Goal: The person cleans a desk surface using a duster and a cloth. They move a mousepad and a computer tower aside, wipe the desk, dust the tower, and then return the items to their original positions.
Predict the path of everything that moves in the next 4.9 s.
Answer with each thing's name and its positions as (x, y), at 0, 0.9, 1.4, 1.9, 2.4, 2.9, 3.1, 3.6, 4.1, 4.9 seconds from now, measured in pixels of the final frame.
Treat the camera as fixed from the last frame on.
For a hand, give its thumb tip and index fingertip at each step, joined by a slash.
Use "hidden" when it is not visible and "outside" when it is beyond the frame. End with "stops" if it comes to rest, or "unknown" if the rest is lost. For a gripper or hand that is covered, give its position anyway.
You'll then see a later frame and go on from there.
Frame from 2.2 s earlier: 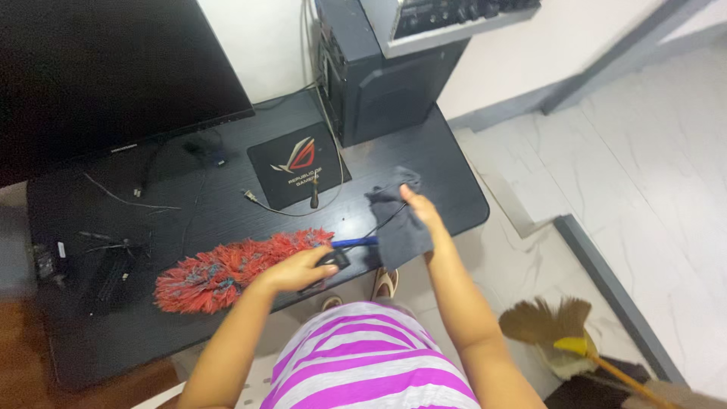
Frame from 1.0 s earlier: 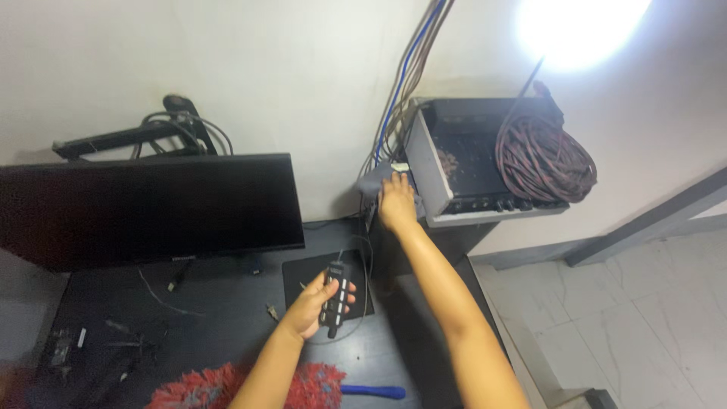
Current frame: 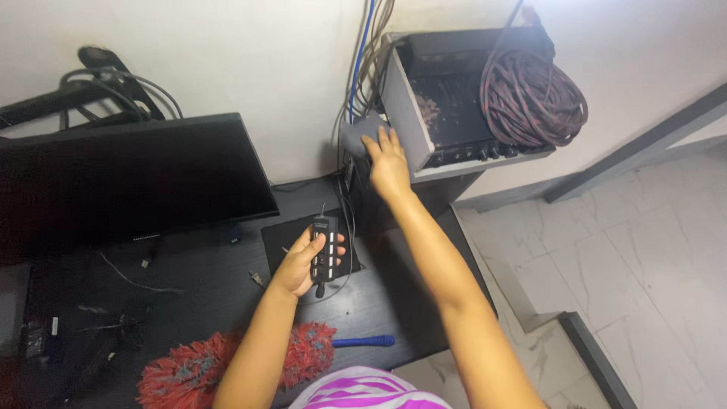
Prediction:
grey cloth: (366, 136) (373, 306) stops
black USB hub with cord: (324, 250) (358, 297) (370, 295) (369, 347) (360, 328) (340, 350) (336, 328) (310, 299) (313, 300) (348, 312)
left hand: (321, 236)/(331, 230) (373, 273)/(382, 270) (374, 281)/(379, 270) (378, 302)/(387, 305) (372, 299)/(379, 275) (363, 304)/(370, 299) (334, 279)/(348, 274) (307, 261)/(320, 252) (317, 262)/(327, 257) (367, 266)/(379, 261)
right hand: (377, 159)/(365, 137) (388, 250)/(383, 241) (384, 292)/(384, 285) (384, 298)/(389, 291) (375, 300)/(370, 288) (379, 289)/(381, 281) (364, 265)/(363, 260) (339, 268)/(334, 267) (338, 264)/(339, 259) (382, 271)/(372, 266)

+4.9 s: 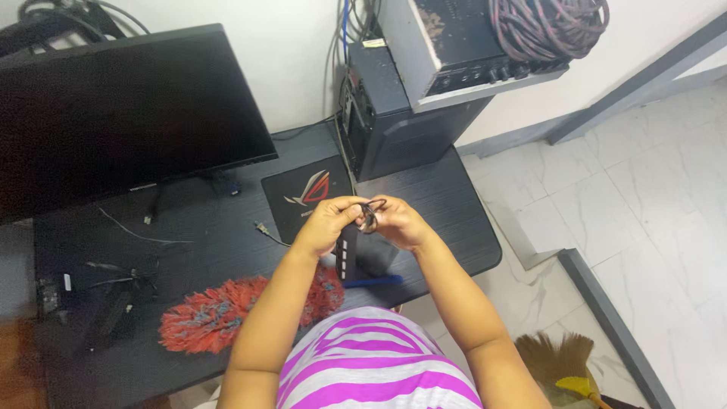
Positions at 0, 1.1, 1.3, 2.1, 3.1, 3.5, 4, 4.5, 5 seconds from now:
grey cloth: (376, 254) (376, 254) (376, 254) (376, 254) (376, 254) (347, 229) (362, 225) (372, 239) (393, 242)
black USB hub with cord: (346, 252) (405, 190) (434, 152) (451, 38) (455, 16) hidden hidden hidden hidden
small screwdriver: (325, 218) (325, 218) (325, 218) (325, 218) (325, 218) (325, 218) (325, 218) (329, 207) (337, 235)
grey power cable with plug: (349, 182) (349, 182) (349, 182) (349, 182) (349, 182) (349, 182) (349, 182) (349, 182) (355, 203)
left hand: (362, 207)/(374, 201) (378, 160)/(378, 145) (412, 125)/(414, 108) (426, 14)/(422, 2) (305, 226)/(304, 219) (318, 256)/(317, 246) (315, 242)/(315, 233) (331, 229)/(321, 209) (336, 239)/(326, 236)
right hand: (378, 212)/(367, 208) (404, 202)/(409, 174) (435, 168)/(445, 135) (442, 62)/(459, 20) (413, 168)/(412, 165) (356, 249)/(354, 229) (375, 240)/(373, 227) (360, 227)/(366, 224) (360, 206)/(366, 203)

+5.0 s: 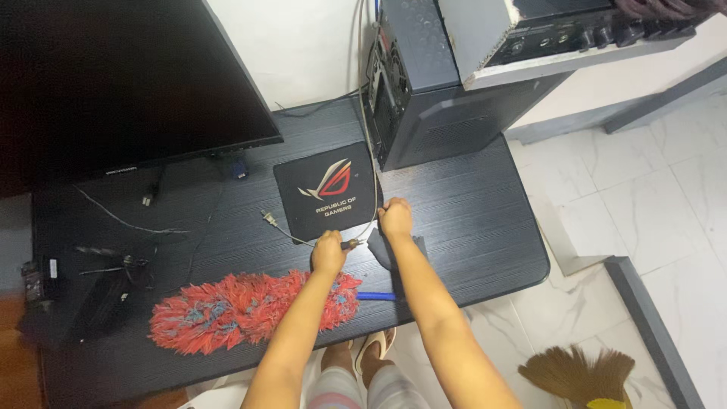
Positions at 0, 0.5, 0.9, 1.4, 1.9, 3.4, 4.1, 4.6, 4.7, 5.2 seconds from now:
grey cloth: (392, 254) (392, 254) (392, 254) (392, 254) (392, 254) (506, 247) (437, 259) (454, 296) (467, 344) (402, 334)
black ROG mousepad: (328, 191) (355, 219) (451, 231) (544, 287) (496, 291) (411, 272) (417, 280) (428, 302) (427, 317) (328, 288)
small screwdriver: (350, 244) (307, 216) (378, 250) (435, 258) (415, 249) (363, 264) (382, 264) (416, 293) (414, 304) (230, 296)
grey power cable with plug: (374, 210) (325, 169) (352, 203) stops
left hand: (350, 246)/(338, 242) (306, 223)/(302, 217) (383, 249)/(378, 227) (448, 264)/(441, 244) (430, 248)/(433, 245) (373, 277)/(366, 267) (385, 277)/(376, 265) (409, 293)/(412, 277) (404, 299)/(408, 276) (260, 293)/(240, 263)
right hand: (380, 210)/(386, 206) (404, 222)/(399, 216) (471, 250)/(471, 238) (550, 292)/(555, 299) (557, 286)/(534, 263) (484, 261)/(480, 255) (433, 284)/(426, 271) (446, 303)/(444, 263) (427, 326)/(416, 288) (378, 302)/(367, 287)

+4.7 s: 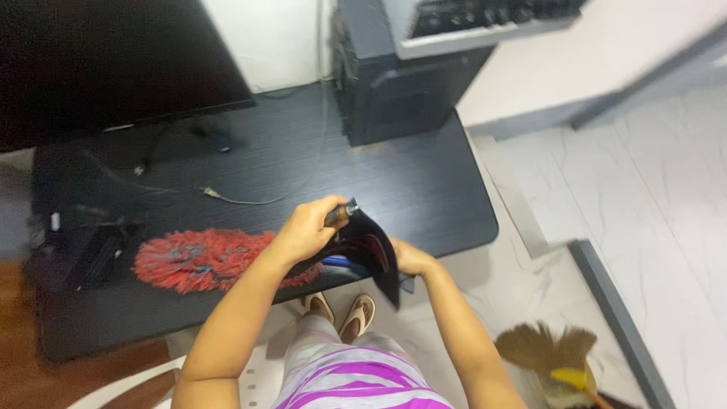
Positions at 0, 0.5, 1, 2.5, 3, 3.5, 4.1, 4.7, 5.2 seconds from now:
grey cloth: (406, 278) (316, 263) outside (144, 241) (185, 237) (255, 222) (264, 226) (223, 216) (247, 208)
red fluffy duster with blue handle: (225, 259) (225, 259) (225, 259) (237, 253) (300, 230) (339, 227) (364, 219) (287, 150) (364, 212)
black ROG mousepad: (366, 247) (283, 210) (133, 20) (111, 23) stops
small screwdriver: (340, 212) (192, 185) (72, 155) (153, 239) (195, 226) (269, 194) (274, 220) (224, 199) (244, 188)
grey power cable with plug: (319, 165) (319, 165) (319, 165) (319, 165) (319, 165) (320, 141) (292, 146) (275, 123) (294, 124)
left hand: (340, 221)/(343, 201) (213, 200)/(198, 177) (124, 150)/(116, 132) (168, 235)/(171, 232) (207, 226)/(202, 219) (275, 199)/(262, 181) (271, 226)/(260, 220) (238, 205)/(226, 197) (257, 197)/(250, 187)
right hand: (375, 267)/(367, 236) (324, 233)/(317, 223) outside (300, 263)/(291, 237) (354, 261)/(359, 257) (373, 276)/(380, 276) (396, 281)/(399, 266) (311, 200)/(314, 185) (380, 281)/(382, 271)

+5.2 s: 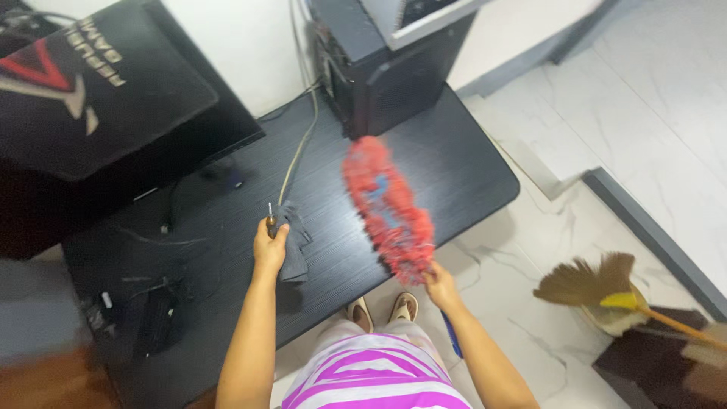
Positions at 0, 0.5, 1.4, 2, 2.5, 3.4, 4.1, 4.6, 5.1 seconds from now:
grey cloth: (293, 241) (325, 229) (345, 223) (341, 223) (307, 228) (287, 237) (393, 128) (379, 127) (378, 146)
red fluffy duster with blue handle: (389, 209) (431, 192) (424, 193) (420, 201) (425, 196) (367, 236) (379, 250) stops
small screwdriver: (271, 222) (306, 208) (328, 202) (326, 201) (285, 206) (264, 215) (370, 112) (355, 107) (353, 124)
grey power cable with plug: (302, 145) (331, 145) (348, 149) (349, 144) (310, 142) (308, 136) (326, 149) stops
black computer tower: (384, 62) (384, 62) (384, 62) (384, 62) (384, 62) (384, 62) (415, 66) (413, 70) (417, 76)
left hand: (287, 226)/(276, 219) (320, 214)/(310, 207) (342, 208)/(332, 202) (338, 208)/(327, 202) (298, 211)/(283, 205) (276, 217)/(258, 212) (387, 115)/(349, 92) (372, 115)/(353, 95) (371, 135)/(347, 106)
right hand: (425, 271)/(423, 260) (452, 263)/(452, 249) (443, 258)/(446, 242) (450, 267)/(450, 251) (454, 249)/(450, 245) (432, 252)/(428, 238) (465, 61)/(474, 38) (460, 76)/(466, 46) (468, 103)/(473, 72)

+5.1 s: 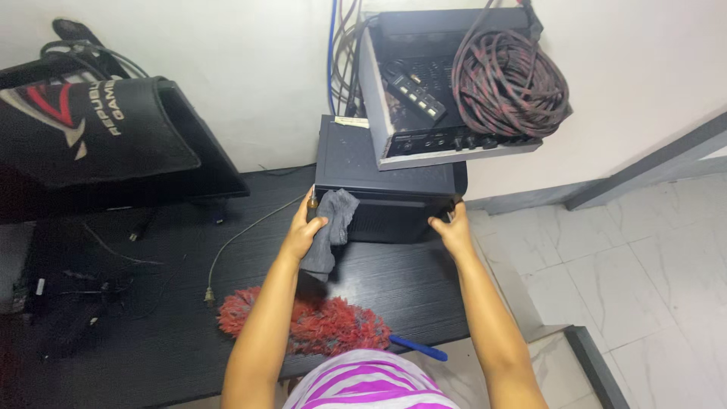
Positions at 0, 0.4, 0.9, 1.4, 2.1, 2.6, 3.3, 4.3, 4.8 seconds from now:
grey cloth: (329, 231) (289, 255) (232, 264) (227, 297) (283, 287) (259, 244) (224, 299) (268, 328) (312, 324)
red fluffy duster with blue handle: (307, 323) (307, 323) (307, 323) (307, 323) (307, 323) (307, 323) (307, 323) (371, 310) (364, 245)
small screwdriver: (312, 204) (271, 228) (215, 233) (197, 264) (266, 253) (243, 210) (200, 273) (245, 313) (290, 302)
black computer tower: (389, 182) (352, 203) (309, 224) (304, 230) (320, 218) (312, 201) (277, 202) stops
left hand: (324, 220)/(315, 186) (282, 247)/(276, 212) (225, 252)/(228, 221) (216, 288)/(201, 242) (277, 277)/(271, 232) (249, 233)/(258, 196) (211, 295)/(211, 254) (259, 321)/(256, 300) (303, 317)/(304, 290)
right hand: (430, 219)/(444, 193) (401, 260)/(422, 229) (348, 323)/(380, 280) (403, 262)/(408, 237) (388, 263)/(395, 226) (348, 274)/(365, 231) (339, 293)/(348, 262) (427, 338)/(432, 330) (392, 325)/(399, 297)

